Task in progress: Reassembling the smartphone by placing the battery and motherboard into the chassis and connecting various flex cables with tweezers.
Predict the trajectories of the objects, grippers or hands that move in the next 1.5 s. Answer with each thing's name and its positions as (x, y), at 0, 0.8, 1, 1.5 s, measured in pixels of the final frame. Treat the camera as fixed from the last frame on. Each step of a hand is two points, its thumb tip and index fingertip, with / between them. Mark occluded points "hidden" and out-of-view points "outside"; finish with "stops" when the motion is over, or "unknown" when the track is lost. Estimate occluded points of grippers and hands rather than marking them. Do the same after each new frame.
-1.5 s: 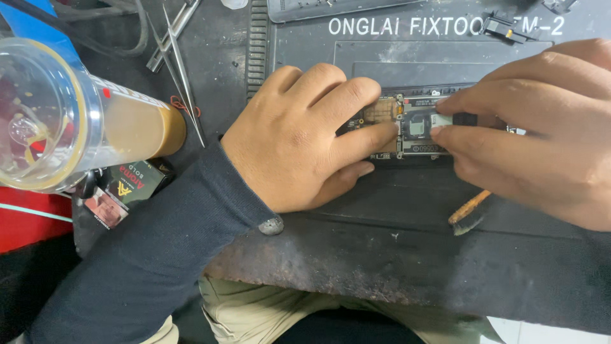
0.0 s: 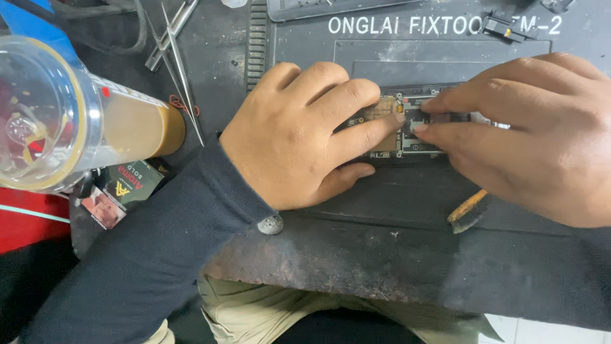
left hand: (371, 166)/(389, 124) (377, 152)/(392, 128) (367, 146)/(389, 130) (369, 145)/(386, 133)
right hand: (455, 137)/(426, 139) (436, 159)/(427, 140) (433, 158)/(429, 139) (435, 174)/(431, 144)

